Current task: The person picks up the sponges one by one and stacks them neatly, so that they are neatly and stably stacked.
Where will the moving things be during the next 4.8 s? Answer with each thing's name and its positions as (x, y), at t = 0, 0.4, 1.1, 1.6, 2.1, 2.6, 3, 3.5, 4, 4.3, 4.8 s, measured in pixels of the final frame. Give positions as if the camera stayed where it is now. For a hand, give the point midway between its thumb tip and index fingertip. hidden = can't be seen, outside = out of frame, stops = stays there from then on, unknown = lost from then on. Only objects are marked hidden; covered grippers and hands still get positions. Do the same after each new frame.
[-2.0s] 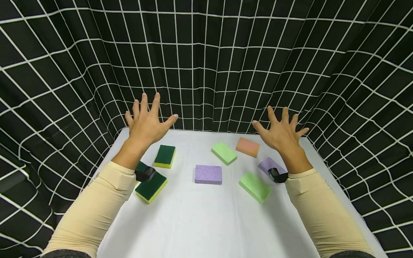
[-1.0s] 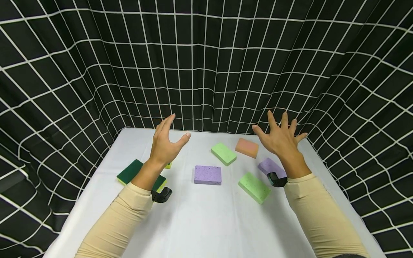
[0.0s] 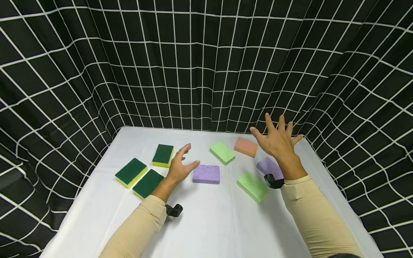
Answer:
left hand: (199, 152) (202, 160) (203, 169) stops

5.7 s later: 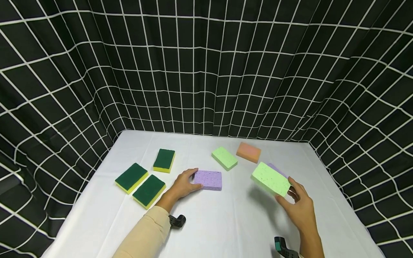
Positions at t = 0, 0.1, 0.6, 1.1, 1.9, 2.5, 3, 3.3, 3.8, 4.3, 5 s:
light green sponge: (270, 180) (270, 178) (257, 170) (246, 162) (225, 162) (213, 169) (210, 175) stops
right hand: (287, 187) (286, 185) (274, 174) (264, 166) (242, 164) (228, 169) (224, 174) stops

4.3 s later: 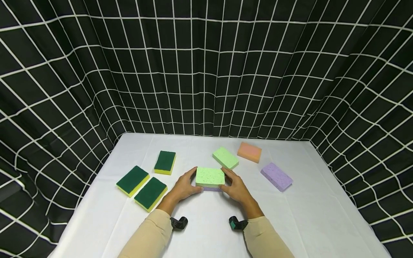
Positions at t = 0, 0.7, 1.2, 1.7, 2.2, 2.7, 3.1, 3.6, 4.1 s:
right hand: (225, 177) (225, 177) (225, 178) (229, 173) (246, 160) (276, 154) (292, 156) (299, 164) (296, 173)

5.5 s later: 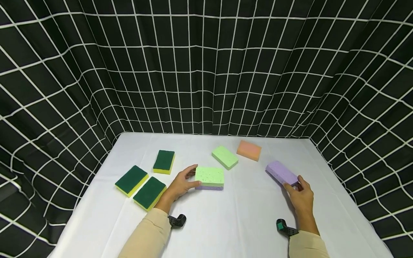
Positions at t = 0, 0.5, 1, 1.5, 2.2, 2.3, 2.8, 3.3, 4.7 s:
purple sponge: (282, 174) (283, 175) (283, 170) (278, 166) (268, 164) (267, 163) (253, 163) (238, 163) (210, 171)
right hand: (298, 180) (300, 180) (300, 174) (296, 172) (286, 169) (284, 168) (271, 166) (255, 165) (226, 170)

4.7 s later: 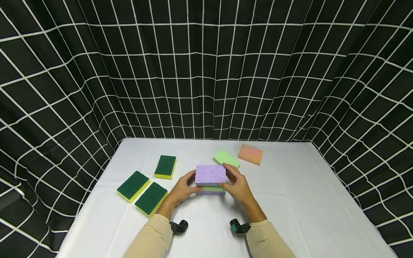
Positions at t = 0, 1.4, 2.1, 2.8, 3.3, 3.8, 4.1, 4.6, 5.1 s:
right hand: (227, 174) (227, 176) (227, 176) (229, 174) (238, 160) (247, 150) (245, 153) (241, 161) (239, 164)

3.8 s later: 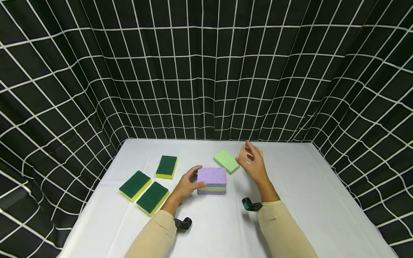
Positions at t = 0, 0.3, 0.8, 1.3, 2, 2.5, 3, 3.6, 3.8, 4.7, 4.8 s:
light green sponge: (226, 162) (226, 162) (226, 162) (226, 162) (227, 161) (232, 161) (238, 157) (240, 150) (239, 150) (224, 154) (222, 156)
right hand: (246, 150) (245, 153) (241, 161) (239, 164) (237, 165) (244, 163) (251, 160) (254, 154) (255, 154) (241, 156) (239, 157)

